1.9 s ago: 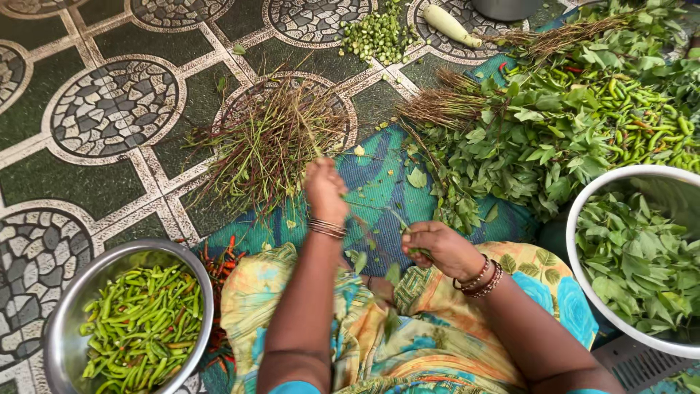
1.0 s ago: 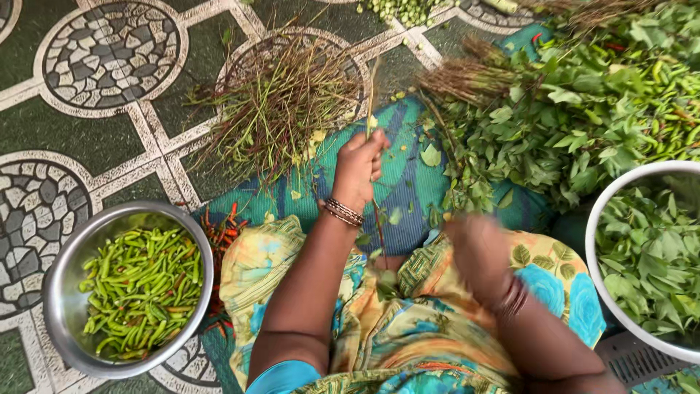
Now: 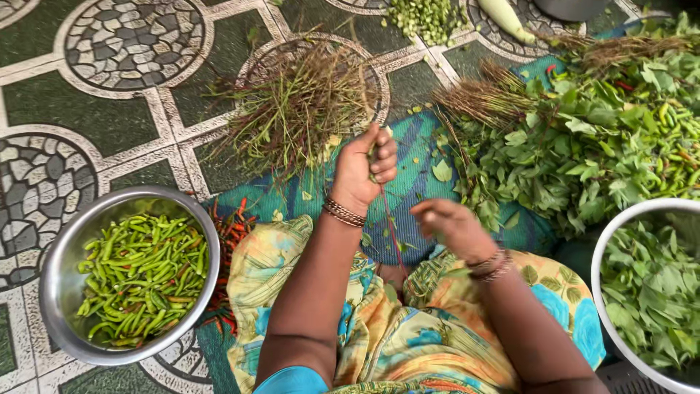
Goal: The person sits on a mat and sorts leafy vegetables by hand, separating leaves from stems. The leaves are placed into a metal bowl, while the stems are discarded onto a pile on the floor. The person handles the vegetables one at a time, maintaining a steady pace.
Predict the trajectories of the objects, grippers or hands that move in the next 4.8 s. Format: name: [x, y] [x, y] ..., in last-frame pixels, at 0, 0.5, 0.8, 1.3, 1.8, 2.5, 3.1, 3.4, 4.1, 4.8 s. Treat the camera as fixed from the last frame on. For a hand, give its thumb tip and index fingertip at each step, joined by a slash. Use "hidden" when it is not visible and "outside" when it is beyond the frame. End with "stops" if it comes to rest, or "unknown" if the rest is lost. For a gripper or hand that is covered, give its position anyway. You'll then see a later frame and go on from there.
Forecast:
long reddish stem: [378, 175] [370, 176] [327, 161] [333, 165] [309, 157] [310, 167] [310, 200] [206, 100] hidden hidden
thin leafy green stem: hidden hidden hidden hidden hidden hidden hidden hidden [473, 164] [403, 197]
left hand: [368, 123]/[377, 143] [340, 112]/[344, 123] [284, 114]/[297, 124] [292, 127]/[306, 136] [255, 120]/[270, 127] [252, 127]/[267, 134] [224, 169]/[216, 154] [244, 149]/[239, 143] [355, 150]/[351, 143] [407, 168]/[408, 172]
right hand: [431, 218]/[419, 215] [403, 240]/[404, 247] [427, 208]/[422, 207] [396, 234]/[417, 227] [438, 234]/[431, 227] [424, 228]/[420, 228] [532, 220]/[521, 213] outside [462, 202]/[464, 203] [435, 212]/[423, 195]

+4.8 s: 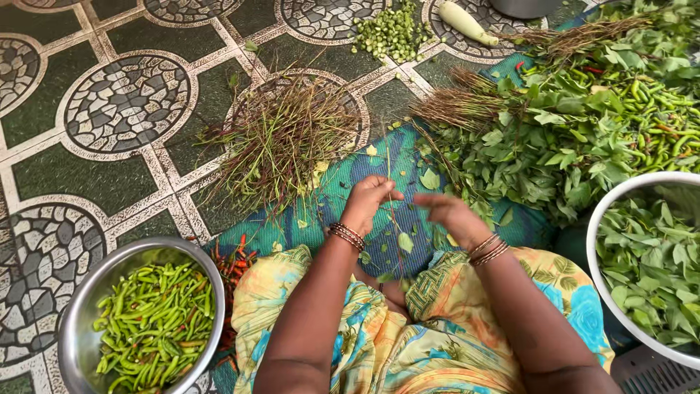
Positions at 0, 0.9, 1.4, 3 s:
thin leafy green stem: [392, 208] [385, 207] [368, 202] [201, 132]
left hand: [391, 180]/[393, 183] [379, 170]/[381, 171] [361, 160]/[360, 162] [236, 155]/[229, 144]
right hand: [424, 219]/[410, 203] [416, 207]/[417, 210] [414, 212]/[414, 211] [681, 187]/[680, 178]

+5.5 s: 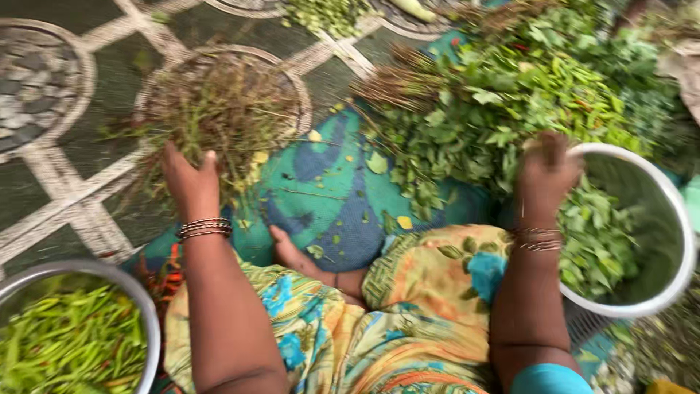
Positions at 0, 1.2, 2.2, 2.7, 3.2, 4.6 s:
thin leafy green stem: hidden [410, 191] [354, 196] [370, 204] [342, 192] [184, 146]
left hand: [210, 152]/[168, 141] [309, 178]/[300, 170] [332, 166]/[339, 164] [363, 183]/[371, 185] [348, 174]/[351, 182] [191, 150]/[207, 146]
right hand: [525, 149]/[528, 146] [418, 186]/[421, 183] [388, 220]/[387, 212] [375, 186]/[368, 184] [369, 198]/[365, 192] [354, 244]/[358, 254]

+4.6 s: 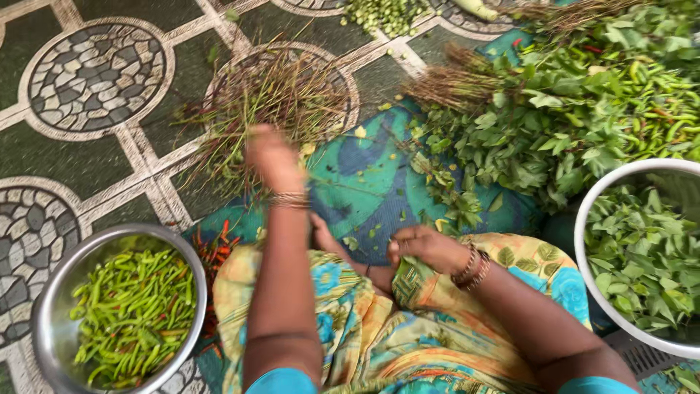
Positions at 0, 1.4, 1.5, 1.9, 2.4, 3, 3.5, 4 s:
thin leafy green stem: hidden [459, 176] [457, 169] [437, 180] [401, 199] [373, 192] [405, 200] hidden
left hand: [259, 130]/[273, 128] [374, 170]/[363, 161] [381, 174]/[372, 165] [413, 178]/[416, 169] [396, 168]/[398, 172] [338, 167]/[317, 160] [396, 170]/[400, 178] [203, 129]/[191, 116]
right hand: [395, 237]/[397, 249] [456, 160]/[461, 153] [459, 155]/[458, 150] [444, 171]/[439, 178] [401, 193]/[396, 200] [410, 201]/[408, 211] [406, 202]/[400, 210] [508, 175]/[504, 170]

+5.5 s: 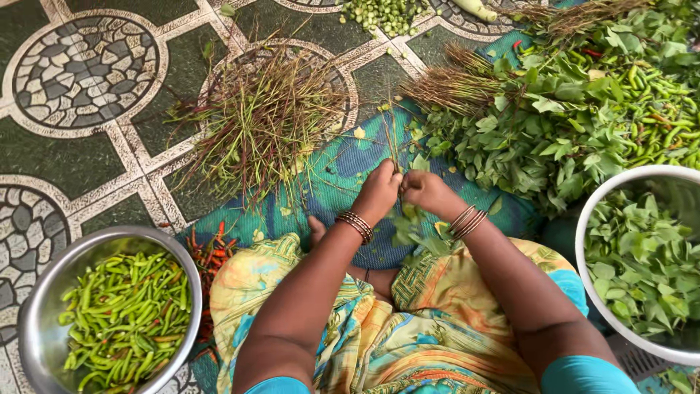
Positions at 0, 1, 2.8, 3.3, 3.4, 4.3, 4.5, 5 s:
thin leafy green stem: [400, 186] [354, 199] hidden hidden hidden hidden hidden hidden
small leafy sprig: hidden hidden [380, 239] [380, 239] [382, 234] [409, 166] stops
left hand: [398, 174]/[391, 174] [337, 146]/[334, 148] [239, 130]/[223, 105] [350, 154]/[349, 147] [350, 156]/[349, 149] [391, 182]/[388, 178] [397, 184]/[399, 179] [400, 182]/[400, 177]
right hand: [400, 193]/[399, 192] [373, 225]/[373, 239] unknown

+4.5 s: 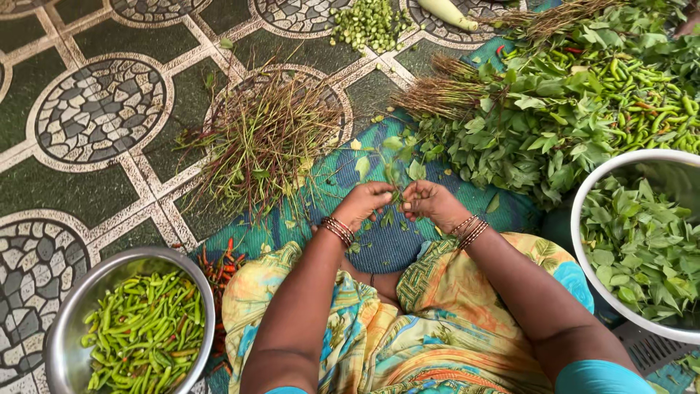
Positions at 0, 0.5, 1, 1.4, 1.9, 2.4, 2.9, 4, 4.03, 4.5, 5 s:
small leafy sprig: [395, 175] [393, 179] [415, 179] [414, 174] [420, 169] [430, 177] [445, 174] [416, 187] [414, 187] hidden hidden
left hand: [392, 195]/[395, 190] [396, 192]/[396, 187] [409, 209]/[408, 214] [407, 206]/[404, 215] [421, 214]/[423, 222] [419, 215]/[419, 221] [436, 235]/[428, 236] [418, 205]/[417, 208] [417, 203]/[417, 209] [399, 204]/[389, 212] [278, 150]/[265, 143]
right hand: [407, 204]/[407, 198] [398, 206]/[395, 202] [409, 194]/[408, 185] [403, 198]/[405, 194] [450, 180]/[444, 167] [432, 179]/[436, 175] [449, 175]/[453, 164] [419, 197]/[423, 187] [420, 197]/[424, 187] [492, 175]/[486, 177] unknown

